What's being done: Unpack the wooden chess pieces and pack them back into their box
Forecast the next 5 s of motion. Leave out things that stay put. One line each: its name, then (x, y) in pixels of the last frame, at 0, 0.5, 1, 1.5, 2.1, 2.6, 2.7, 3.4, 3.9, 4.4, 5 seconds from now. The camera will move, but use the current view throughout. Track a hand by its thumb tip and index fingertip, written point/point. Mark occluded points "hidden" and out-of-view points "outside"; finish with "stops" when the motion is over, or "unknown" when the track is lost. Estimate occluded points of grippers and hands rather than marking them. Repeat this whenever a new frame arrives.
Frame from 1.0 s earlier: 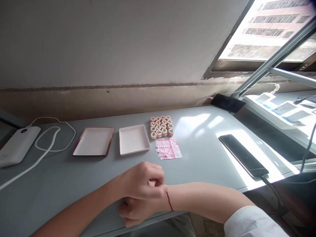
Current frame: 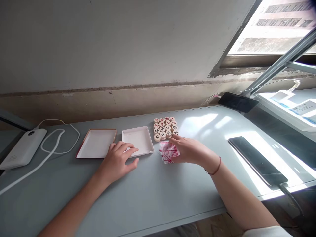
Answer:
folded paper chessboard with red lines: (169, 152) (165, 146) (141, 159) (139, 162) (144, 166) stops
white square box base: (138, 141) (137, 146) (141, 157) (143, 159) (144, 162) (144, 162) (145, 164) (145, 164) (145, 162) (144, 164) (145, 166)
pair of round wooden chess pieces: (157, 120) (157, 120) (157, 120) (157, 120) (154, 123) (140, 146) (135, 153) (129, 153) stops
pair of round wooden chess pieces: (162, 120) (162, 120) (162, 120) (162, 120) (162, 120) (162, 120) (162, 120) (162, 120) (162, 120) (162, 121) (142, 148)
left hand: (135, 157)/(137, 152) (134, 160)/(138, 163) (144, 178)/(142, 178) (128, 153)/(136, 145) (132, 158)/(135, 145) (130, 160)/(131, 141) (130, 161)/(131, 141) (132, 157)/(135, 142) (131, 153)/(139, 145) (135, 149)/(137, 139) (139, 151)/(142, 145)
right hand: (174, 158)/(170, 147) (169, 148)/(170, 151) (144, 165)/(144, 163) (143, 164)/(139, 158) (156, 122)/(155, 123) (137, 149)/(133, 146) (135, 155)/(131, 156) (140, 151)/(133, 150) (159, 121)/(162, 122) (161, 123)/(160, 121) (141, 144)/(141, 141)

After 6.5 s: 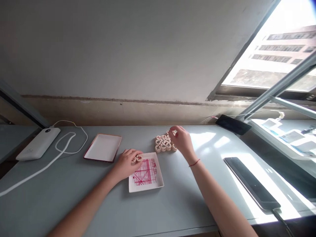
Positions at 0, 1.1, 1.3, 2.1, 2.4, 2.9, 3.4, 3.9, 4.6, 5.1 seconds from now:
white square box base: (146, 172) (146, 174) (144, 174) (145, 174) (145, 176) (145, 178) (144, 180) stops
pair of round wooden chess pieces: (173, 132) (167, 130) (146, 152) (145, 160) (145, 161) (143, 163) stops
pair of round wooden chess pieces: (175, 134) (175, 134) (175, 134) (175, 134) (175, 134) (176, 135) (155, 150) (157, 157) (150, 161) (149, 163)
left hand: (140, 161)/(143, 156) (141, 164)/(142, 152) (144, 162)/(145, 149) (142, 164)/(145, 154) (142, 166)/(145, 159) (146, 166)/(148, 160) (150, 163)/(152, 149) (151, 168)/(151, 167) (132, 168)/(137, 163) (137, 168)/(137, 156)
right hand: (169, 132)/(168, 132) (164, 134)/(163, 134) (145, 154)/(145, 150) (149, 163)/(145, 158) (145, 164)/(144, 161) (173, 131)/(177, 132) (152, 152)/(154, 148) (155, 159)/(156, 154) (150, 161)/(151, 158) (156, 139)/(156, 137)

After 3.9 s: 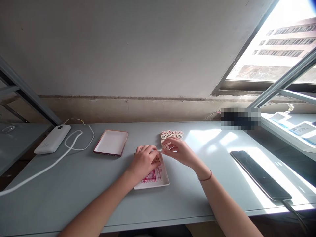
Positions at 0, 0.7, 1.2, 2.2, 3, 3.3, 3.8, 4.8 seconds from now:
pair of round wooden chess pieces: (163, 150) (157, 154) stops
pair of round wooden chess pieces: (163, 134) (163, 134) (162, 134) (143, 162) (139, 167) stops
pair of round wooden chess pieces: (169, 133) (169, 133) (169, 133) (169, 133) (169, 133) (169, 132) (169, 132) (151, 157)
left hand: (158, 161)/(158, 159) (140, 160)/(144, 156) (145, 160)/(143, 150) (137, 168)/(140, 169) (140, 172)/(143, 155) (146, 171)/(147, 152) (146, 169)/(146, 150) (144, 169)/(146, 167)
right hand: (162, 151)/(162, 147) (156, 154)/(157, 152) (161, 134)/(161, 133) (149, 159)/(145, 156) (143, 169)/(142, 167) (164, 135)/(164, 134) (167, 133)/(166, 130) (157, 148)/(156, 147)

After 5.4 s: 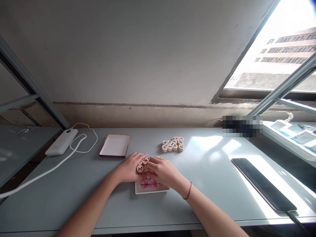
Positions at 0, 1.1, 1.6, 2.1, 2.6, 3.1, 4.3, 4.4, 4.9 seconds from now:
pair of round wooden chess pieces: (176, 139) (174, 139) (173, 137) (170, 135) (157, 157) (160, 164) (153, 168) stops
left hand: (143, 175)/(149, 156) (148, 173)/(152, 158) (148, 173)/(152, 158) (149, 175)/(152, 157) (159, 160)/(162, 154) (154, 171)/(154, 172) (155, 170)/(156, 156) (154, 170)/(156, 156) (156, 166)/(156, 155)
right hand: (148, 172)/(147, 171) (172, 138)/(174, 139) (171, 138)/(171, 138) (169, 136)/(168, 135) (161, 162)/(156, 157) (167, 155)/(164, 152) (182, 134)/(186, 134) (178, 136)/(183, 137) (183, 134)/(183, 134)

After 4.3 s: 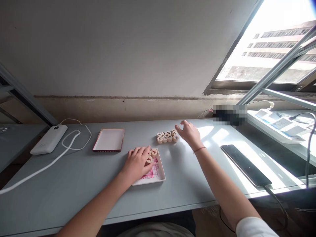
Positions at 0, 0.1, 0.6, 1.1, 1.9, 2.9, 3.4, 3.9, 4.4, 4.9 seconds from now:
pair of round wooden chess pieces: (176, 130) (176, 130) (177, 129) (179, 127) (159, 152) (156, 158) stops
pair of round wooden chess pieces: (159, 135) (159, 135) (159, 135) (159, 135) (159, 135) (159, 135) (159, 135) (157, 133) (145, 146) (146, 152)
left hand: (152, 161)/(152, 148) (151, 162)/(152, 148) (152, 158)/(152, 147) (150, 156)/(151, 144) (157, 164)/(157, 164) (144, 164)/(147, 148) (141, 165)/(146, 148) (142, 166)/(146, 149) (146, 152)/(147, 144) (139, 165)/(144, 162)
right hand: (177, 126)/(180, 125) (173, 128)/(178, 129) (178, 126)/(177, 126) (177, 126)/(176, 126) (160, 147)/(158, 143) (156, 162)/(156, 160) (159, 137)/(159, 133) (157, 134)/(155, 131) (146, 147)/(147, 143) (151, 144)/(151, 142)

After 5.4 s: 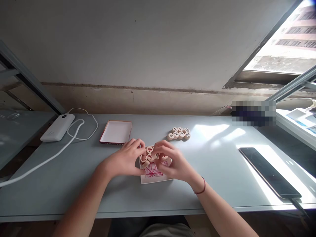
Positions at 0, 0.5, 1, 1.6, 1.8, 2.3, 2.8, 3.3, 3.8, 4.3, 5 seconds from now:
pair of round wooden chess pieces: (151, 161) (149, 161) (149, 163) (145, 166) (144, 166) (145, 166) (145, 166) (145, 166) (145, 166) (145, 166) hidden
pair of round wooden chess pieces: (175, 130) (175, 130) (175, 130) (175, 130) (175, 130) (172, 129) (170, 127) (157, 149) (154, 162) (152, 165) (153, 164)
left hand: (144, 169)/(143, 165) (146, 161)/(146, 165) (143, 173)/(144, 175) (145, 145)/(145, 148) (147, 148)/(146, 150) (147, 146)/(147, 149) (151, 148)/(151, 138) (155, 158)/(159, 156) (151, 169)/(151, 162) (151, 174)/(156, 148) (154, 165)/(159, 163)
right hand: (158, 162)/(151, 158) (157, 162)/(150, 157) (156, 164)/(149, 160) (148, 167)/(150, 169) (146, 168)/(149, 170) (171, 127)/(174, 128) (163, 128)/(163, 123) (161, 138)/(162, 138) (159, 160)/(155, 157) (151, 169)/(151, 168) (181, 124)/(181, 128)

